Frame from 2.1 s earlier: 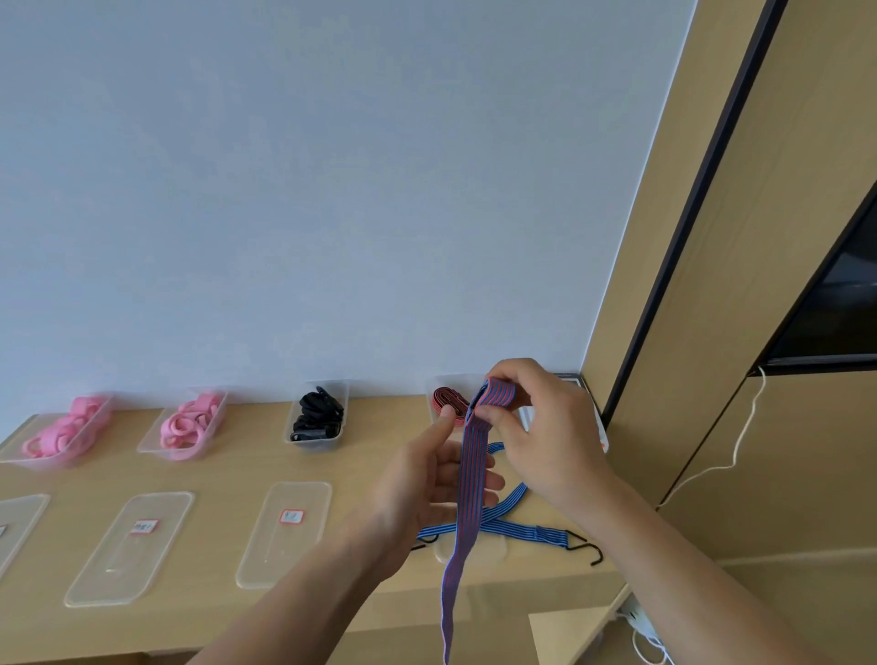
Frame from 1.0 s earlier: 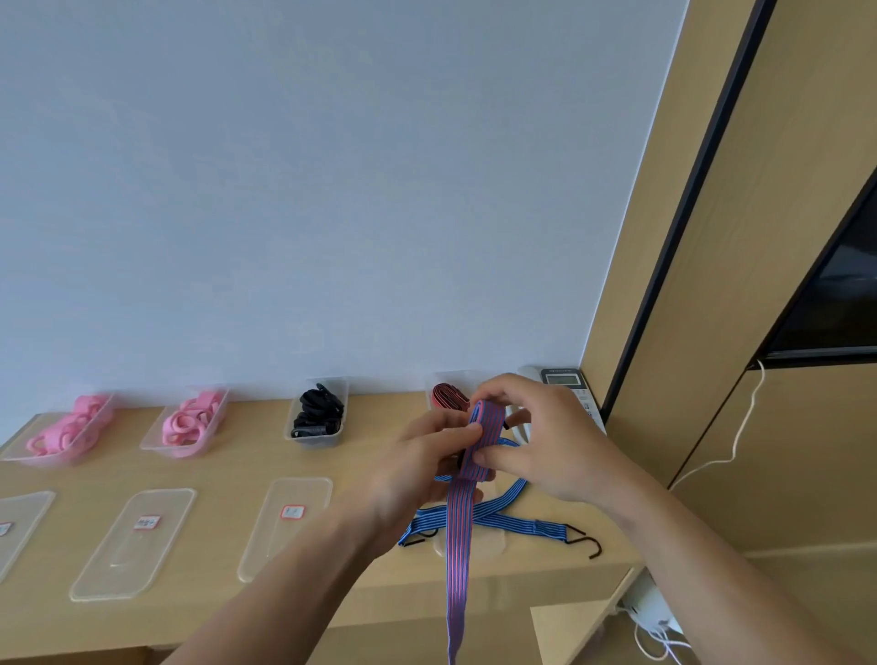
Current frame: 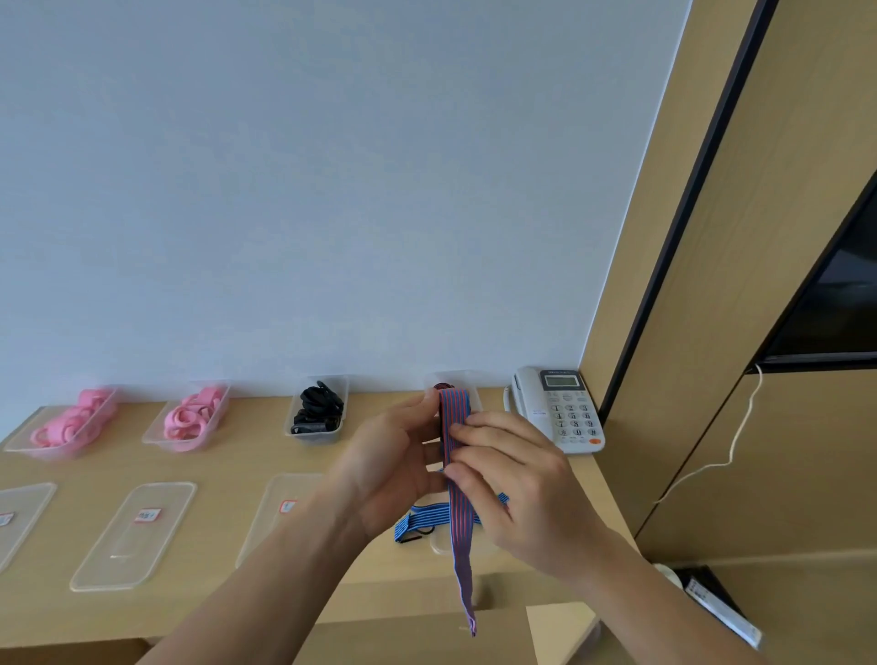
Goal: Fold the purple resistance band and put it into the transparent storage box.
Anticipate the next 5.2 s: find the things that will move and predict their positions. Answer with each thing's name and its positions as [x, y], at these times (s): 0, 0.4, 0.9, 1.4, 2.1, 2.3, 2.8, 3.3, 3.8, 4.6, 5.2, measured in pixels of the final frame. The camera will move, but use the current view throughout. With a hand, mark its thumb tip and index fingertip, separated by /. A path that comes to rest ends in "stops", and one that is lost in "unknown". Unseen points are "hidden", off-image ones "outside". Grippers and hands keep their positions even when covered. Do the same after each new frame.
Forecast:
purple striped resistance band: [458, 466] [461, 474] [466, 466] [469, 464] [460, 477] [462, 465] [471, 447] [462, 457] [453, 451] [457, 455] [457, 463]
left hand: [444, 394]/[471, 411] [460, 411]/[484, 423] [455, 417]/[489, 442] [459, 403]/[486, 452] [456, 414]/[473, 412] [469, 421]/[469, 404] [455, 409]/[493, 447] [449, 394]/[485, 422] [440, 393]/[468, 405] [437, 379]/[474, 404] [451, 406]/[477, 425]
right hand: [452, 452]/[457, 450] [453, 460]/[452, 404] [464, 438]/[464, 395] [471, 425]/[467, 392] [468, 451]/[467, 419] [460, 464]/[457, 399] [478, 426]/[483, 377] [477, 434]/[464, 416] [484, 441]/[467, 446] [478, 456]/[470, 464] [460, 474]/[460, 468]

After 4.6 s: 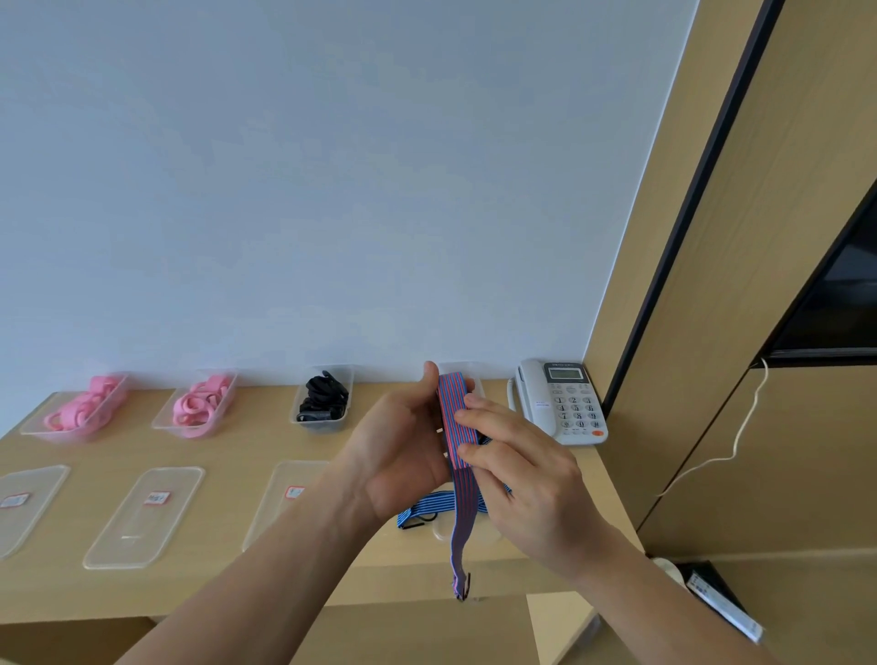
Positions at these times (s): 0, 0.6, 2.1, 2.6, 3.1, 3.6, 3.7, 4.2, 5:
purple striped resistance band: [459, 439] [459, 447] [462, 439] [468, 440] [473, 428] [460, 437] [454, 435] [425, 413] [425, 422]
left hand: [440, 364]/[476, 390] [454, 391]/[480, 410] [462, 384]/[487, 411] [471, 404]/[491, 418] [460, 396]/[493, 442] [453, 383]/[484, 412] [460, 392]/[479, 410] [423, 384]/[429, 391] [437, 406]/[438, 406]
right hand: [480, 440]/[471, 447] [462, 457]/[462, 451] [480, 443]/[472, 439] [476, 424]/[464, 383] [485, 405]/[478, 361] [460, 443]/[463, 431] [454, 449]/[459, 445] [437, 485]/[439, 453] [451, 450]/[445, 445]

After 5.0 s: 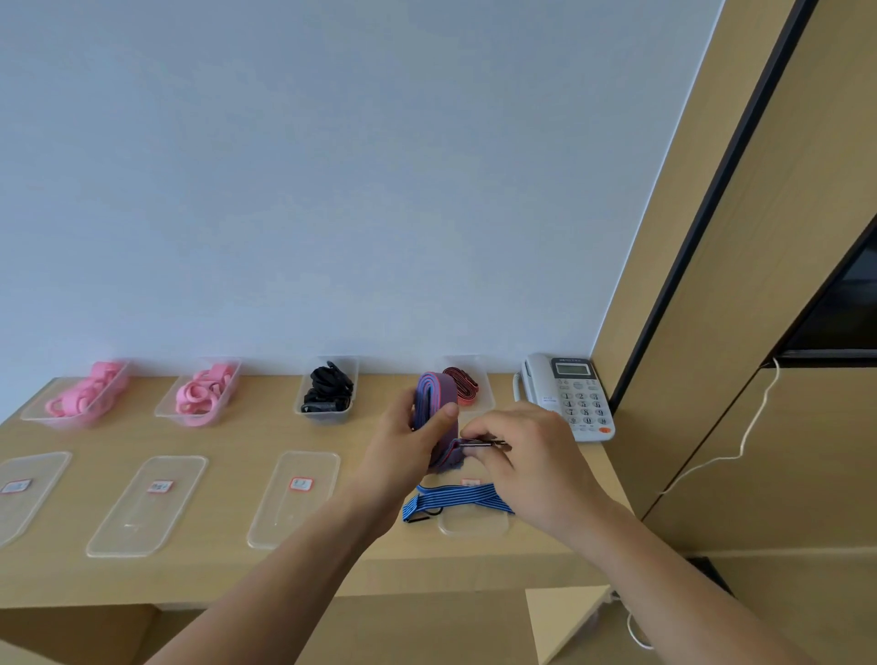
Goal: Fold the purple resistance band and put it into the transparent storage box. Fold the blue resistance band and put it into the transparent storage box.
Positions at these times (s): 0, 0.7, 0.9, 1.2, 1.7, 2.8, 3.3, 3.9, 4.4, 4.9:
purple striped resistance band: [438, 418] [454, 454] [428, 441] [393, 434] [406, 410] [449, 387] [458, 400] stops
left hand: [451, 402]/[451, 401] [471, 473]/[483, 449] [451, 464]/[454, 442] [404, 451]/[403, 421] [405, 428]/[418, 402] [440, 389]/[433, 385] stops
right hand: [466, 447]/[460, 443] [458, 427]/[457, 395] [444, 428]/[456, 379] [405, 432]/[409, 427] [403, 411]/[420, 401] [450, 391]/[453, 379] [447, 397]/[453, 387] [456, 407]/[461, 402] [458, 406]/[456, 407] [460, 402]/[465, 411]

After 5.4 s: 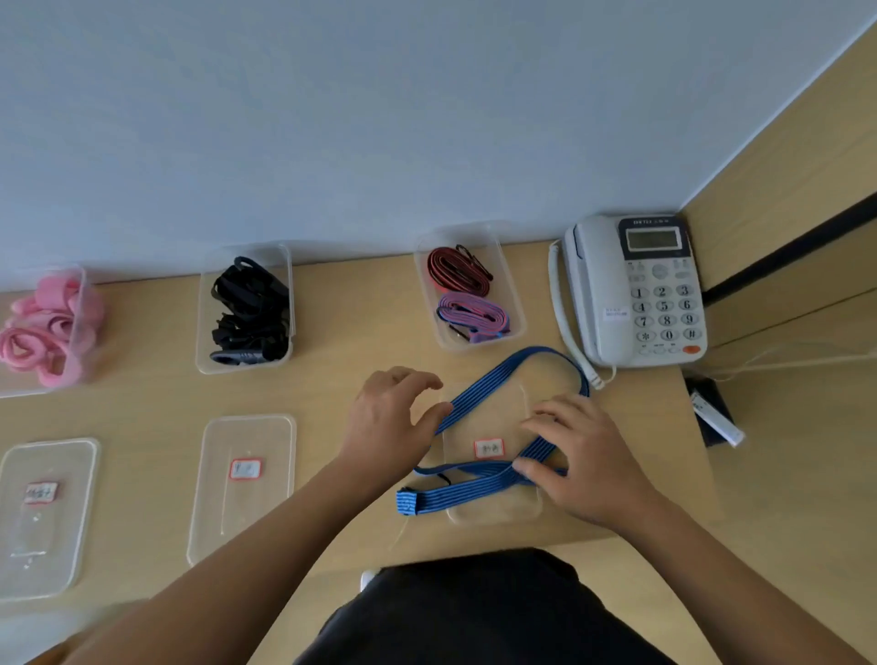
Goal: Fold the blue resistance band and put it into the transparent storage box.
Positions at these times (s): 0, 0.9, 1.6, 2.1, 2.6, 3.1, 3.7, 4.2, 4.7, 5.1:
blue striped resistance band: [491, 459] [498, 464] outside outside outside outside outside outside outside outside
left hand: [445, 404]/[438, 383] [419, 449]/[431, 416] [326, 580]/[378, 568] outside outside outside [348, 636]/[425, 641] outside outside outside
right hand: [516, 465]/[521, 429] [572, 502]/[560, 473] outside outside outside outside outside unknown

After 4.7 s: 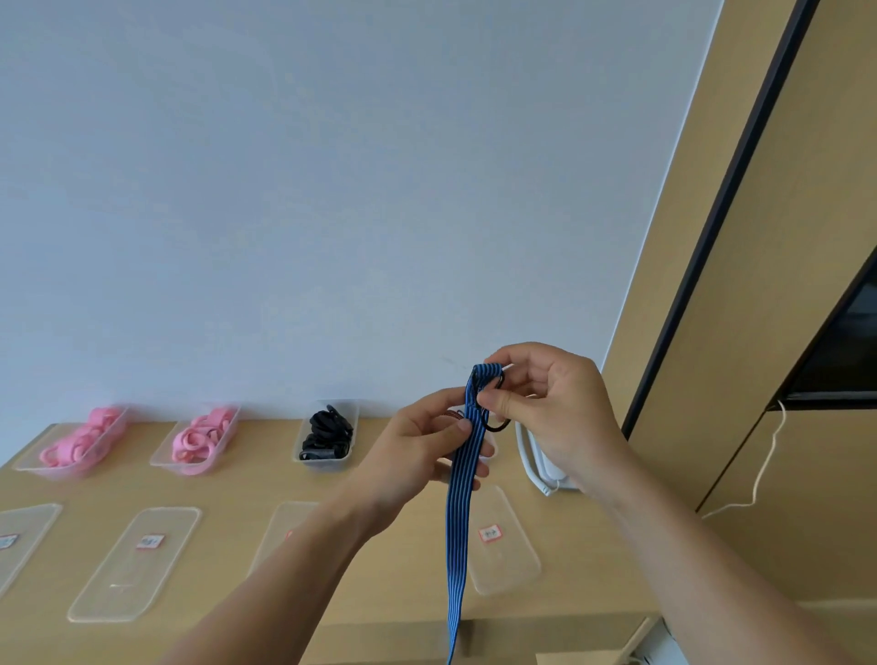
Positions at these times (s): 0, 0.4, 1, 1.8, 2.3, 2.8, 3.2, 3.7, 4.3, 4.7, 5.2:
blue striped resistance band: [466, 452] [470, 462] [473, 479] [465, 490] [474, 496] [462, 509] [467, 494] [466, 492] [474, 487] [465, 494] [468, 494]
left hand: [467, 420]/[491, 400] [477, 436]/[493, 426] [470, 434]/[488, 457] [465, 422]/[490, 437] [456, 434]/[492, 482] [454, 438]/[482, 450] [462, 447]/[487, 472] [458, 448]/[490, 465] [458, 439]/[498, 477] [449, 428]/[486, 442] [470, 444]/[493, 456]
right hand: [482, 395]/[486, 366] [477, 396]/[493, 380] [474, 413]/[478, 398] [476, 454]/[474, 399] [494, 445]/[484, 419] [457, 492]/[458, 466] [478, 465]/[464, 425] [483, 451]/[464, 418] [500, 429]/[485, 396] [468, 477]/[463, 466] [477, 468]/[471, 428]

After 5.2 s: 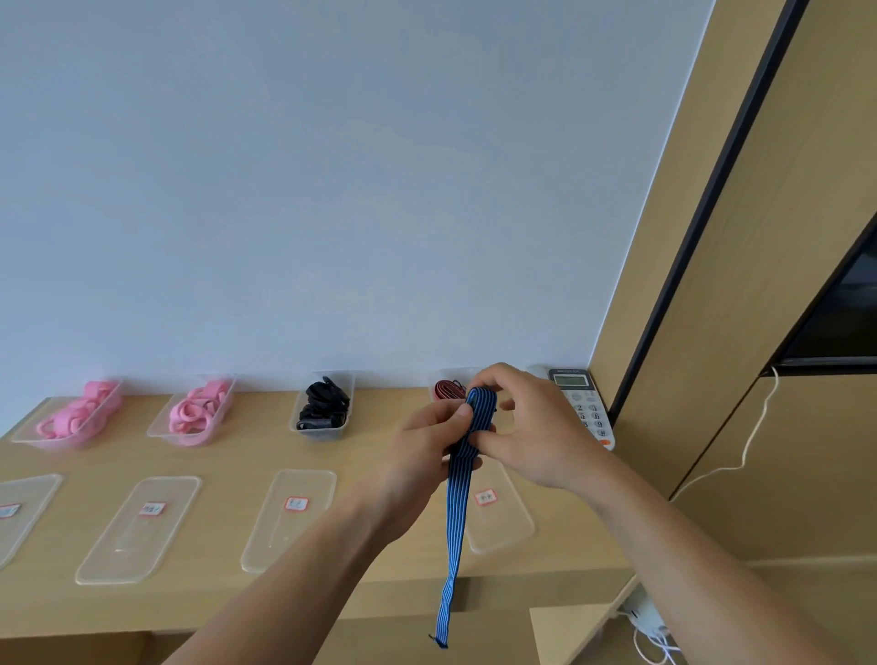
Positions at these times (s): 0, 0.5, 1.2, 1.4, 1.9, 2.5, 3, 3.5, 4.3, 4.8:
blue striped resistance band: [463, 455] [471, 456] [466, 444] [470, 448] [487, 442] [513, 467] [525, 480] [501, 465] [444, 488] [425, 487]
left hand: [465, 407]/[488, 419] [452, 391]/[495, 436] [467, 401]/[486, 420] [471, 405]/[495, 422] [476, 389]/[517, 420] [498, 404]/[520, 424] [516, 432]/[535, 432] [481, 428]/[515, 466] [442, 439]/[469, 463] [417, 439]/[456, 475]
right hand: [472, 430]/[466, 391] [483, 413]/[476, 387] [470, 422]/[467, 377] [473, 421]/[468, 384] [496, 409]/[493, 368] [525, 458]/[512, 441] [531, 458]/[515, 404] [514, 436]/[513, 399] [457, 463]/[457, 421] [433, 454]/[431, 408]

